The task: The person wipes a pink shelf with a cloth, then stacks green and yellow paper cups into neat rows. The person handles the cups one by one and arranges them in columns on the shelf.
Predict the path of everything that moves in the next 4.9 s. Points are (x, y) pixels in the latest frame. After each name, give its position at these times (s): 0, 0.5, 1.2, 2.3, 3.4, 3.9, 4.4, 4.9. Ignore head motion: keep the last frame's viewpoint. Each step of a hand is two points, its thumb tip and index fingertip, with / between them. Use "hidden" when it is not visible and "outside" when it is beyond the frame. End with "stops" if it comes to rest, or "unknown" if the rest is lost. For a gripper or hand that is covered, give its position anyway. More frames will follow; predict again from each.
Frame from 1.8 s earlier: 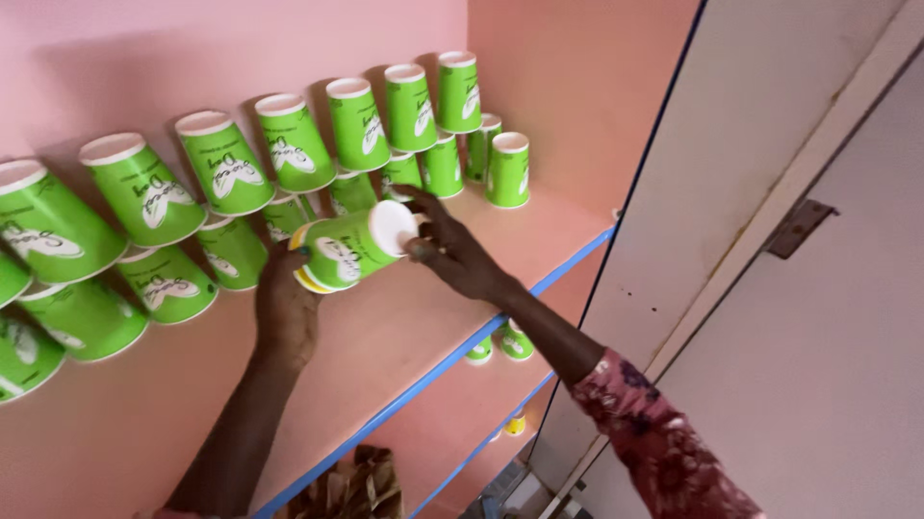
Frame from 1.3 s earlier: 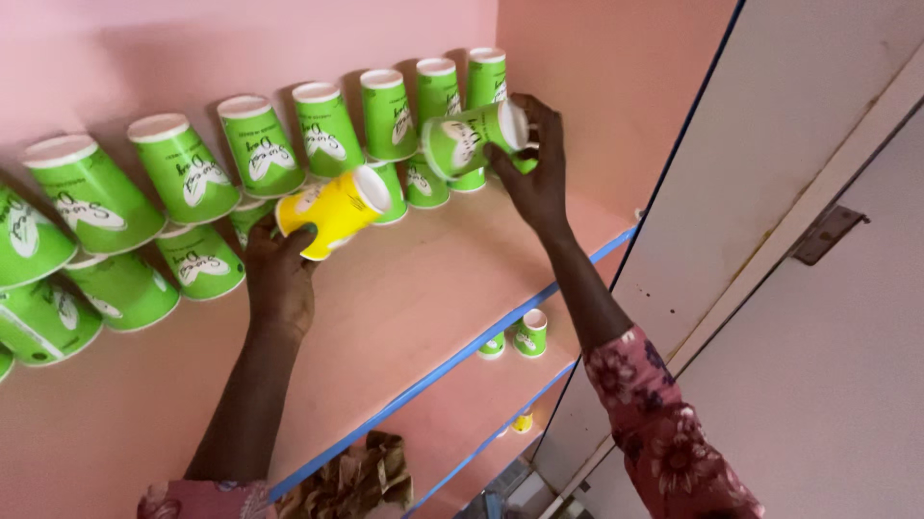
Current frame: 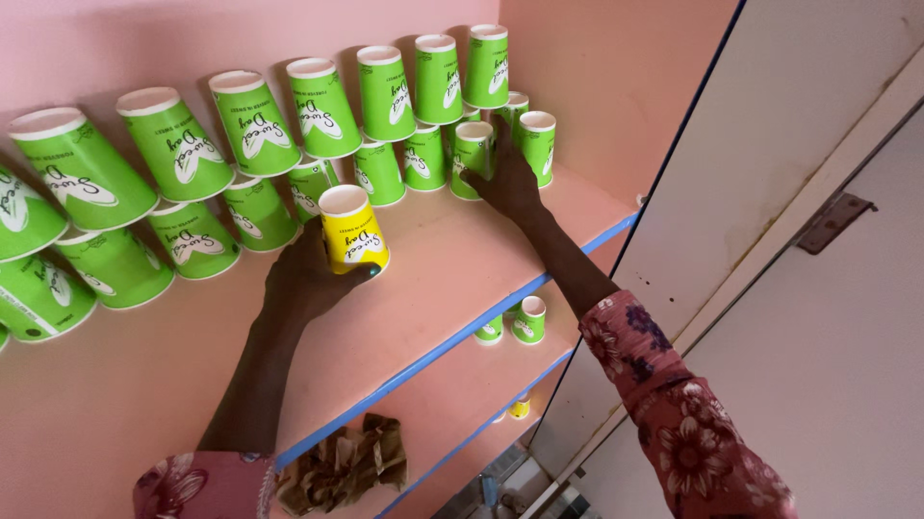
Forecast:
green paper cup: hidden hidden outside outside (206, 307) (207, 309) (211, 308) (207, 299)
tall stack of yellow paper cups: hidden hidden outside outside (221, 383) (227, 386) (227, 383) (230, 374)
stack of green paper cups: hidden hidden hidden outside outside (23, 363) stops
left hand: (371, 273)/(332, 221) (379, 271)/(323, 199) (212, 285)/(93, 238) outside (87, 458)/outside outside outside (235, 418)/(137, 304)
right hand: (462, 177)/(502, 113) (465, 180)/(509, 117) (471, 177)/(494, 130) (463, 223)/(498, 178) (219, 362)/(257, 255) (221, 367)/(268, 264) (219, 386)/(277, 272) (207, 329)/(247, 209)

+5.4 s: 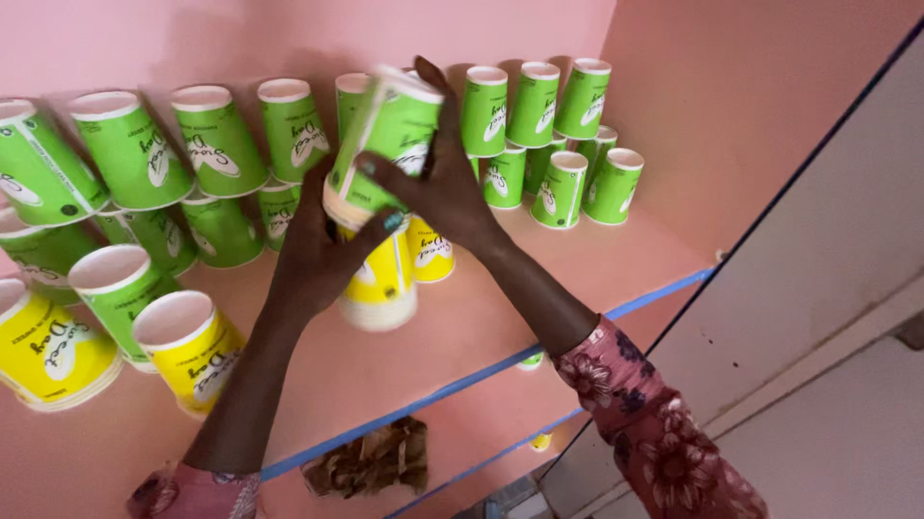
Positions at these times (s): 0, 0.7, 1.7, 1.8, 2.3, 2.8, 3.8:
green paper cup: (387, 141) (409, 140) (668, 75) (655, 79) (565, 102) (577, 26) (585, 25)
tall stack of yellow paper cups: (375, 267) (379, 258) (350, 202) (350, 201) (334, 192) (316, 191) (309, 188)
left hand: (396, 218)/(354, 154) (411, 265)/(381, 208) (379, 215)/(318, 159) (382, 216)/(326, 164) (361, 206)/(309, 162) (344, 202)/(291, 165) (339, 203)/(286, 166)
right hand: (369, 169)/(420, 72) (408, 153)/(422, 108) (668, 77)/(732, 63) (660, 76)/(715, 55) (571, 116)/(622, 73) outside (619, 41)/(651, 6)

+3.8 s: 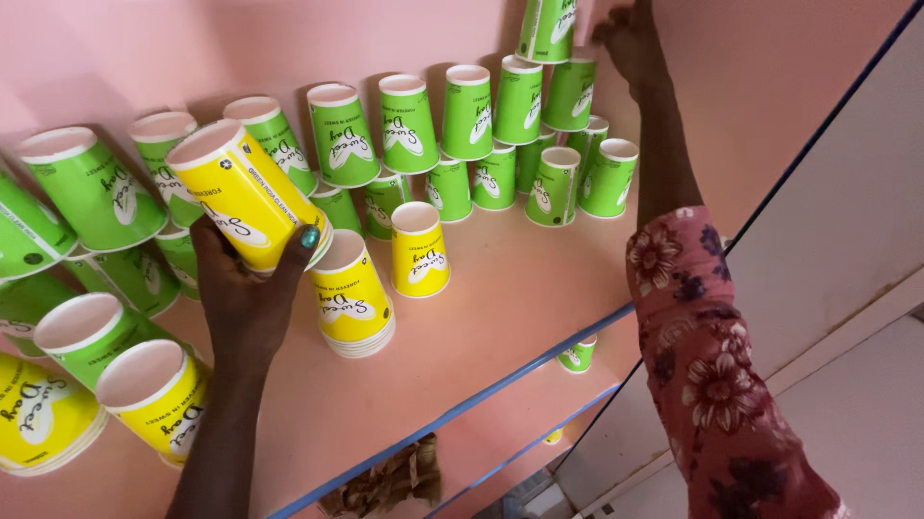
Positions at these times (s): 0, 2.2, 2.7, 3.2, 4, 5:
green paper cup: (553, 186) (492, 12) (491, 48) stops
green paper cup: (609, 179) (609, 179) (609, 179) (527, 184) (305, 369) (86, 511)
tall stack of yellow paper cups: (271, 223) (352, 260) (358, 290) (315, 288) outside outside
stack of green paper cups: (95, 337) (95, 337) (95, 337) (95, 337) (95, 337) (134, 358)
left hand: (306, 237)/(245, 201) (361, 283)/(328, 225) (366, 347)/(353, 265) (349, 340)/(326, 257) (103, 408)/outside (185, 484)/(112, 449)
right hand: (593, 32)/outside outside (592, 146)/(637, 93) (512, 195)/(548, 132) (318, 372)/(312, 268) (183, 409)/(162, 307)

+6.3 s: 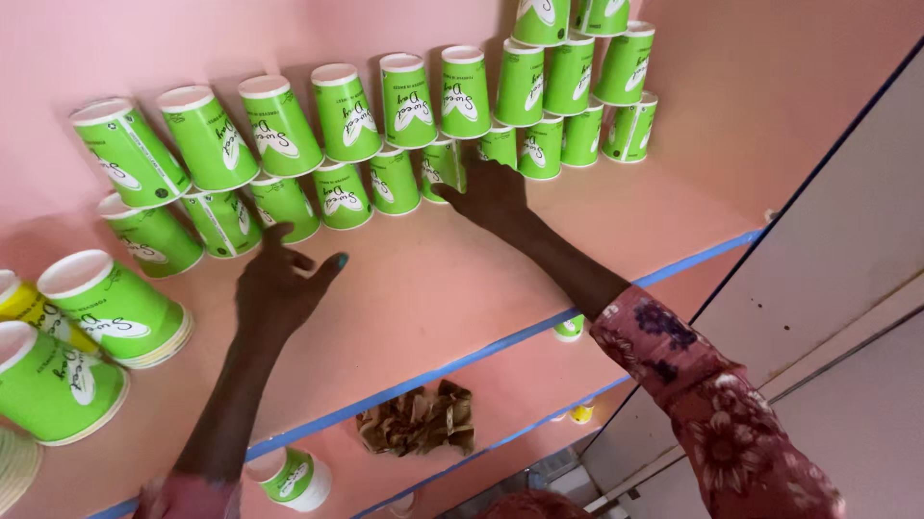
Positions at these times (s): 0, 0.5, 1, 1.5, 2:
left hand: (341, 264)/(286, 228) (369, 206)/(314, 177) (359, 195)/(334, 182) (364, 205)/(331, 196) (424, 125)/(409, 59)
right hand: (435, 194)/(466, 157) (430, 183)/(463, 142) (436, 188)/(455, 148) (435, 188)/(455, 153) (434, 201)/(443, 147)

